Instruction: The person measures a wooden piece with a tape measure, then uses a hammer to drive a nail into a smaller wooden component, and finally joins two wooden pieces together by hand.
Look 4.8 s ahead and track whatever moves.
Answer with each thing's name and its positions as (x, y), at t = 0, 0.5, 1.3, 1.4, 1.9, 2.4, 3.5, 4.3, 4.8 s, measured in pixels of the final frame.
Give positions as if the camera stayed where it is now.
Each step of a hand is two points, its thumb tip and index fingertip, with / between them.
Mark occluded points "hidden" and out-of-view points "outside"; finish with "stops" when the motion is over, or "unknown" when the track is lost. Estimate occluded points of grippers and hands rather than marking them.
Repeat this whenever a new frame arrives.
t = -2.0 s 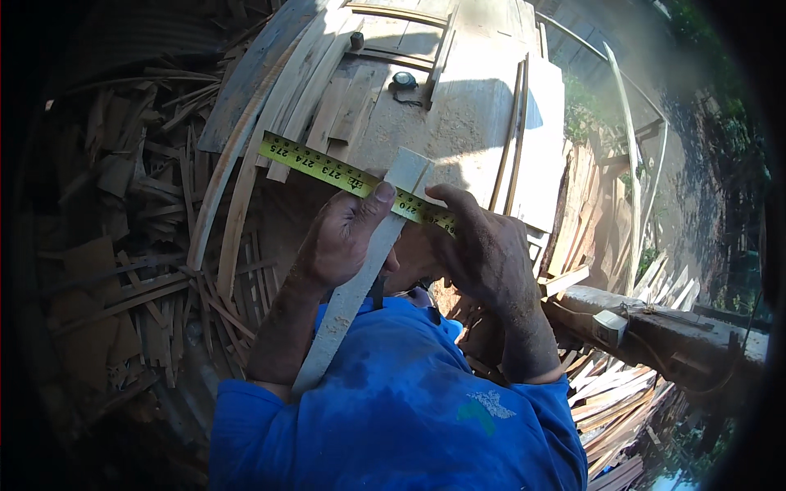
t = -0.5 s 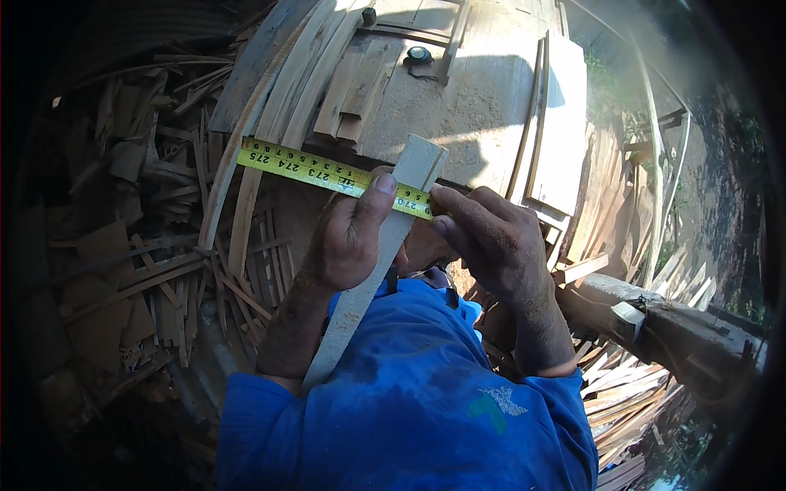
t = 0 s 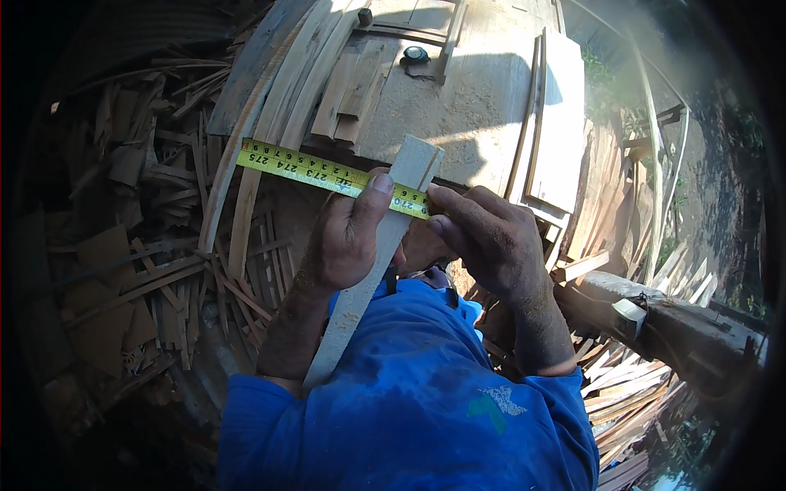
yellow measuring tape strip: (338, 177) (338, 182) (430, 126) (428, 125) (386, 48) (359, 47) stops
pale narrow wooden slat: (371, 270) (369, 279) (315, 271) (292, 255) (243, 213) (240, 277) (184, 265) (177, 226) (224, 186)
claw hammer: hidden hidden hidden hidden hidden hidden (288, 58) (294, 53) (306, 14)
long plank with orange-brown edge: (243, 123) (243, 123) (243, 123) (243, 123) (243, 123) (243, 123) (238, 107) (285, 48) (285, 48)
long pale wooden plank: (267, 126) (267, 126) (267, 126) (267, 126) (267, 126) (267, 126) (260, 92) (262, 54) (262, 54)
left hand: (377, 174)/(408, 196) (375, 179)/(409, 215) (328, 177)/(352, 178) (299, 162)/(320, 165) (249, 146)/(259, 148) (236, 224)/(240, 231) (194, 218)/(190, 223) (190, 196)/(193, 195) (239, 140)/(257, 149)
right hand: (435, 227)/(434, 189) (433, 233)/(432, 195) (438, 181)/(444, 162) (426, 169)/(434, 150) (370, 56)/(389, 43) (272, 143)/(273, 120) (236, 97)/(257, 94) (286, 69)/(306, 62) (304, 50)/(334, 28)

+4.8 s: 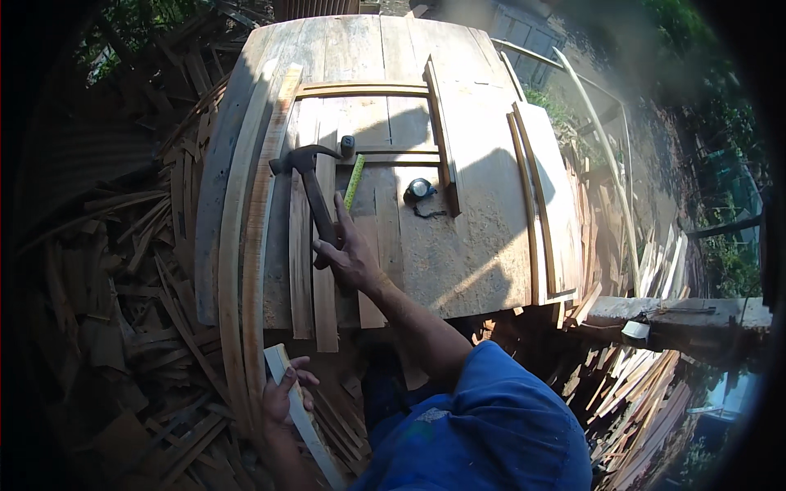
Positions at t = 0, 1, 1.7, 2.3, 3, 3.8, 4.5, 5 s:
pale narrow wooden slat: (302, 420) (446, 311) (453, 302) (439, 305) (427, 348) (483, 406) hidden hidden
claw hammer: (314, 196) (467, 184) (468, 182) (489, 244) (420, 265) stops
short slotted wooden block: (370, 301) (370, 301) (370, 301) (370, 301) (370, 301) (370, 301) (370, 301) (353, 272)
left hand: (287, 367)/(303, 361) (468, 234)/(452, 235) (475, 224)/(459, 233) (448, 226)/(433, 226) (424, 178)/(444, 165) (434, 383)/(427, 381) (379, 324)/(347, 315) (354, 304)/(335, 300)
right hand: (320, 241)/(340, 195) (461, 200)/(455, 189) (463, 198)/(457, 189) (474, 275)/(485, 259) (399, 299)/(402, 277) (491, 446)/(491, 444) (516, 444)/(519, 434) (517, 384)/(518, 371)

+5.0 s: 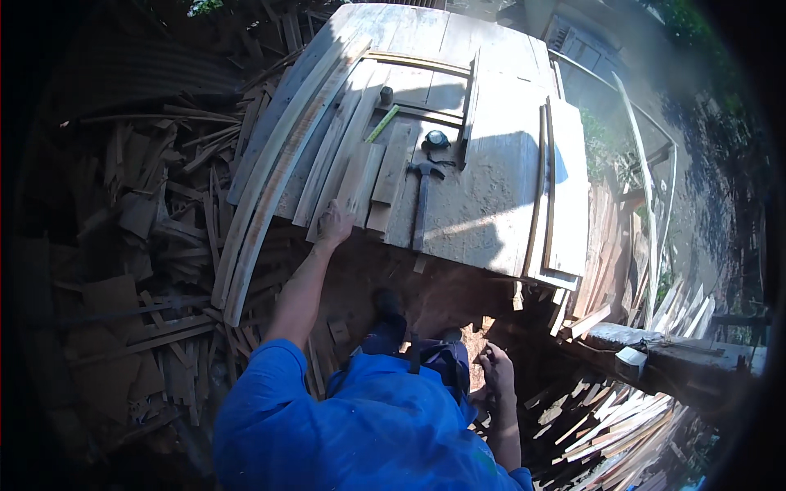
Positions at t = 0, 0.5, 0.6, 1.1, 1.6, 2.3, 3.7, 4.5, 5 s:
short slotted wooden block: (357, 182) (475, 201) (501, 205) (509, 213) (479, 172) (472, 147) (488, 178) (286, 211) (250, 231)
left hand: (352, 217)/(338, 209) (463, 262)/(443, 234) (489, 265)/(473, 226) (493, 217)/(479, 201) (446, 196)/(444, 188) (449, 203)/(449, 192) (457, 190)/(454, 180) (301, 207)/(298, 196) (277, 232)/(272, 218)
right hand: (481, 358)/(488, 345) (450, 225)/(469, 204) (480, 223)/(485, 210) (510, 245)/(489, 224) (477, 174)/(486, 169) (474, 148)/(482, 143) (500, 191)/(479, 186) (381, 128)/(371, 122) (386, 118)/(383, 120)

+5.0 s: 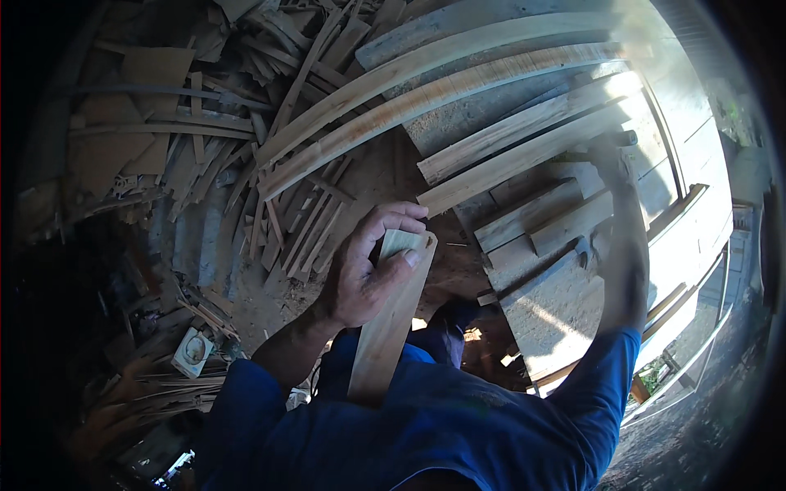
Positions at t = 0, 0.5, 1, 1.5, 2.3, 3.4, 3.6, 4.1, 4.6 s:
yellow measuring tape strip: (580, 156) (540, 315) (586, 453) (584, 466) (579, 464) (573, 476) (582, 481) (574, 476) (572, 482)
short slotted wooden block: (389, 315) (471, 412) (521, 490) outside outside outside outside outside outside
left hand: (413, 255)/(421, 229) (531, 363)/(556, 320) (597, 460)/(611, 438) (596, 470)/(607, 458) (591, 467)/(603, 453) (574, 477)/(589, 453) (574, 475)/(592, 450) (576, 478)/(593, 458) (577, 483)/(593, 465)
right hand: (601, 157)/(597, 155) (607, 373)/(615, 360) (608, 459)/(617, 452) (607, 465)/(617, 456) (605, 465)/(614, 456) (598, 479)/(610, 471) (603, 483)/(614, 475) (596, 481)/(605, 470) (595, 482)/(604, 473)

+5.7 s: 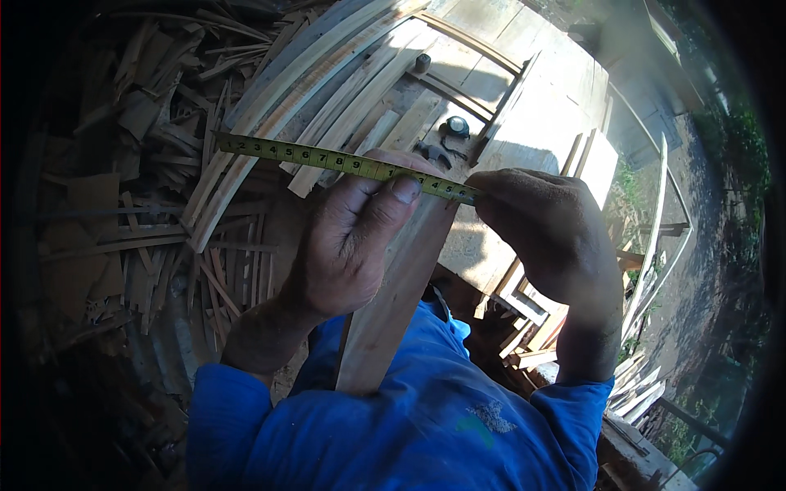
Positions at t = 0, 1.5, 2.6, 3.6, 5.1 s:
yellow measuring tape strip: (362, 167) (385, 165) (308, 169) (306, 175) (357, 175)
claw hammer: (432, 153) (432, 153) (490, 188) (497, 157) (416, 191)
short slotted wooden block: (393, 290) (366, 278) (303, 261) (301, 260) (345, 239)
left hand: (396, 183)/(426, 173) (356, 164)/(385, 165) (289, 165)/(313, 176) (287, 173)/(310, 183) (342, 156)/(356, 171)
right hand: (489, 211)/(477, 186) (538, 136)/(521, 109) (469, 205)/(480, 198) (491, 169)/(494, 162) (462, 162)/(480, 157)

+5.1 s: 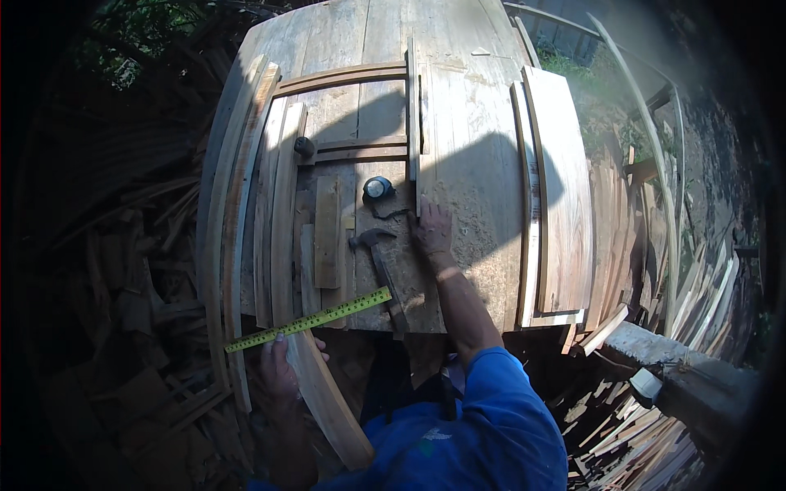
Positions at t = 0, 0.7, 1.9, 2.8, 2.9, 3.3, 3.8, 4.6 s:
yellow measuring tape strip: (309, 322) (309, 311) (312, 351) (298, 286) (273, 264) (267, 276) stops
claw hammer: (384, 275) (384, 275) (377, 249) (326, 296) stops
short slotted wooden block: (325, 399) (323, 386) (346, 437) (321, 402) (315, 405) (345, 356) (471, 234) (430, 131)
left hand: (276, 333)/(300, 330) (273, 318)/(299, 317) (283, 385)/(306, 376) (292, 346)/(305, 342) (285, 346)/(300, 345) (260, 294)/(280, 276) (350, 310)/(342, 236) (440, 141)/(436, 99)
right hand: (409, 215)/(424, 197) (409, 215)/(422, 199) (379, 287)/(388, 264) (336, 312)/(331, 300) (318, 298)/(310, 276) (332, 407)/(289, 365) (446, 317)/(428, 236) (428, 158)/(431, 141)

